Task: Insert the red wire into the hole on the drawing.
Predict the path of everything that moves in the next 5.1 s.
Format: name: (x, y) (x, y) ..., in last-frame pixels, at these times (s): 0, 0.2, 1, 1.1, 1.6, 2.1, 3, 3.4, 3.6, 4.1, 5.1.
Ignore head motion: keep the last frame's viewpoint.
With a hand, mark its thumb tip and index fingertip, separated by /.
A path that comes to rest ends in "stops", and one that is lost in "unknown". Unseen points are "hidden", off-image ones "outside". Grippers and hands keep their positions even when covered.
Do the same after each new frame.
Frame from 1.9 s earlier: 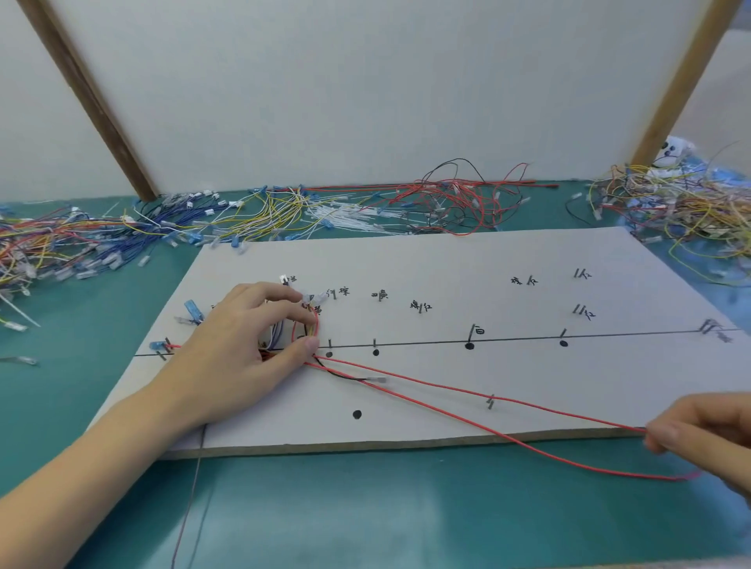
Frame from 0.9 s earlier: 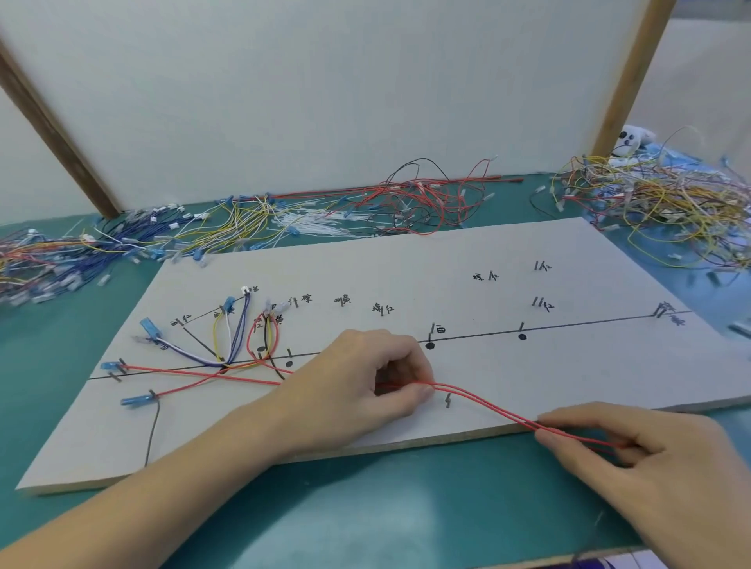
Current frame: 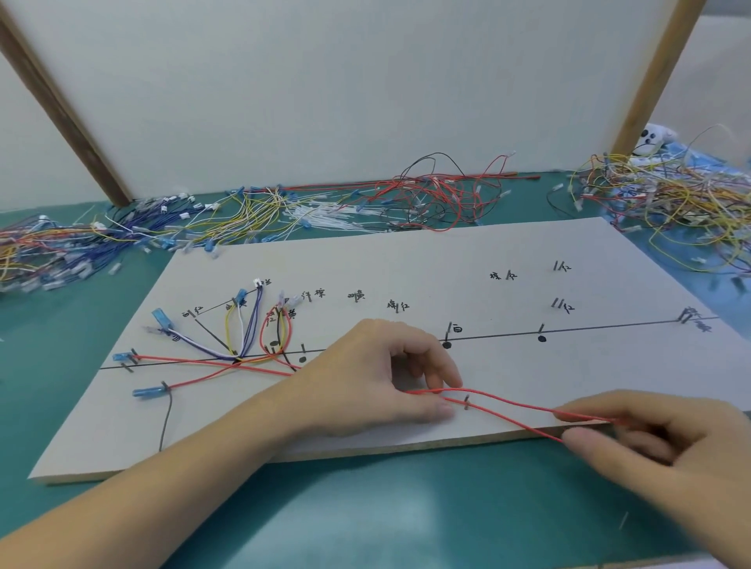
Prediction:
right hand: (595, 443)/(570, 415) (650, 410)/(611, 412) unknown

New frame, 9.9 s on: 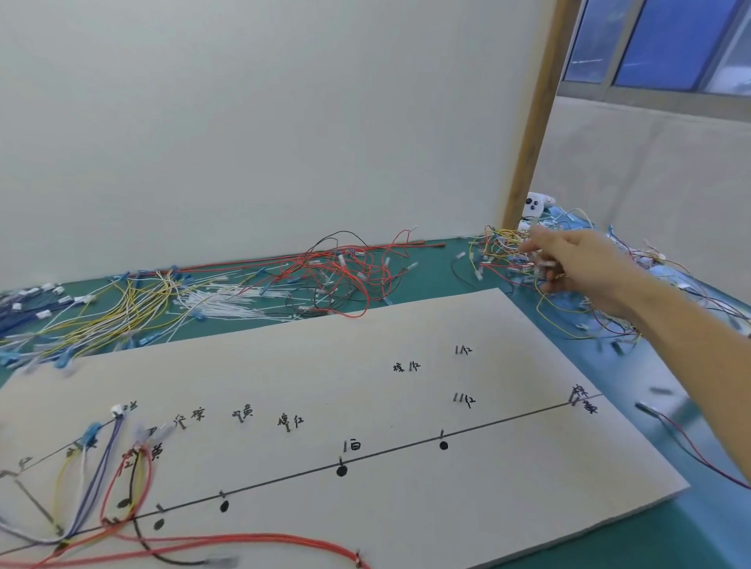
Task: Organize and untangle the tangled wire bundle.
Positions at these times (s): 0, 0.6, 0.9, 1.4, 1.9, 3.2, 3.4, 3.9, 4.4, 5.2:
tangled red, black and yellow wire bundle: hidden hidden (417, 303) (429, 248) (402, 232) (476, 250) (483, 211) (437, 166) (400, 194) (359, 227)

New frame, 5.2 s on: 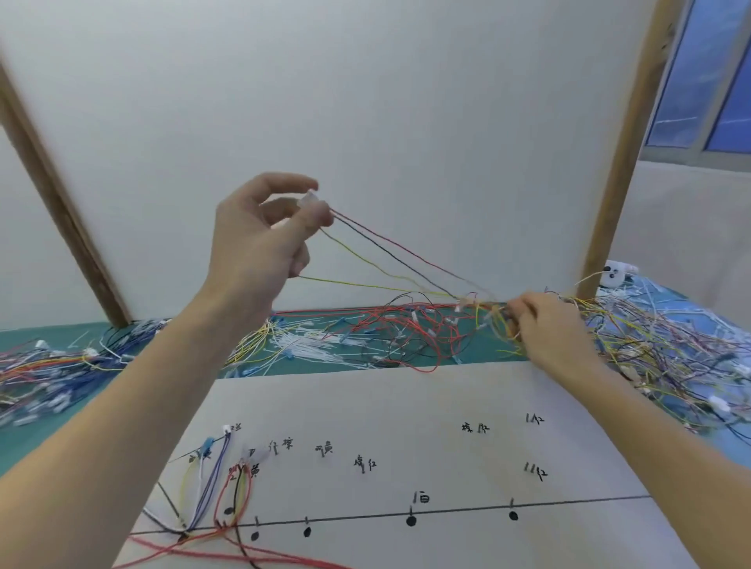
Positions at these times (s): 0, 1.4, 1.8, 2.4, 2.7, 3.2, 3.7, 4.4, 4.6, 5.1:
tangled red, black and yellow wire bundle: (440, 293) (425, 261) (405, 299) (382, 345) (369, 346) (429, 317) (410, 319) (419, 323) (414, 326) (401, 329)
left hand: (320, 197)/(313, 188) (182, 98)/(196, 92) unknown
right hand: (513, 299)/(511, 322) (534, 335)/(544, 318) (557, 345)/(559, 320) (572, 315)/(553, 304) (386, 363)/(385, 327) (440, 276)/(428, 281) (423, 294)/(413, 294) (430, 303)/(423, 297) (423, 295)/(419, 294) (426, 340)/(420, 337)

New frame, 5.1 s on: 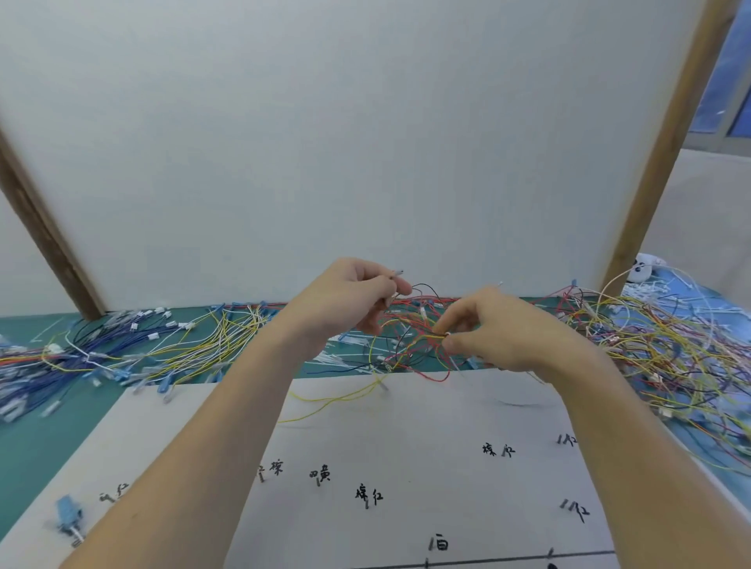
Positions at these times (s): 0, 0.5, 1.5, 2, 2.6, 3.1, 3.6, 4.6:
tangled red, black and yellow wire bundle: (413, 332) (427, 327) (423, 320) (426, 319) (419, 315) (423, 319) (430, 322) (453, 323)
left hand: (385, 288)/(405, 297) (431, 297)/(424, 312) (434, 297)/(428, 303) (437, 294)/(427, 297) (419, 287)/(424, 290) (420, 298)/(418, 291) (430, 316)/(429, 299) (421, 293)/(442, 298)
right hand: (442, 345)/(435, 341) (444, 318)/(436, 304) (444, 286)/(443, 278) (440, 281)/(438, 291) (458, 282)/(451, 285) (458, 294)/(451, 292) (435, 291)/(441, 302) (496, 309)/(481, 317)

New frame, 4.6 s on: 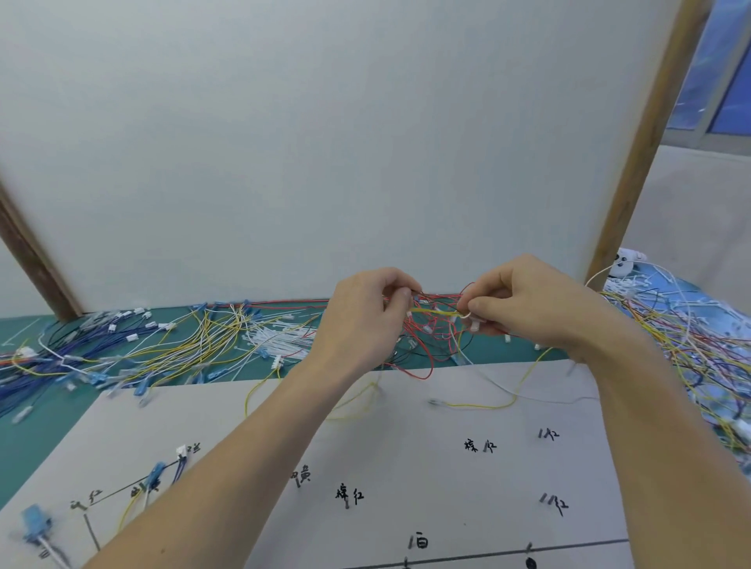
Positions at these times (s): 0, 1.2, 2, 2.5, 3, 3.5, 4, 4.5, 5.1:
left hand: (401, 289)/(423, 293) (437, 290)/(430, 283) (425, 293)/(428, 294) (431, 284)/(415, 306) (441, 312)/(444, 310) (435, 313)/(436, 303) (430, 306)/(447, 310) (438, 310)/(442, 308) (441, 309)/(440, 312)
right hand: (477, 304)/(462, 312) (463, 318)/(446, 303) (464, 314)/(459, 303) (469, 301)/(455, 283) (451, 299)/(449, 285) (454, 298)/(447, 282) (449, 298)/(438, 284) (457, 301)/(442, 285) (452, 300)/(431, 289)

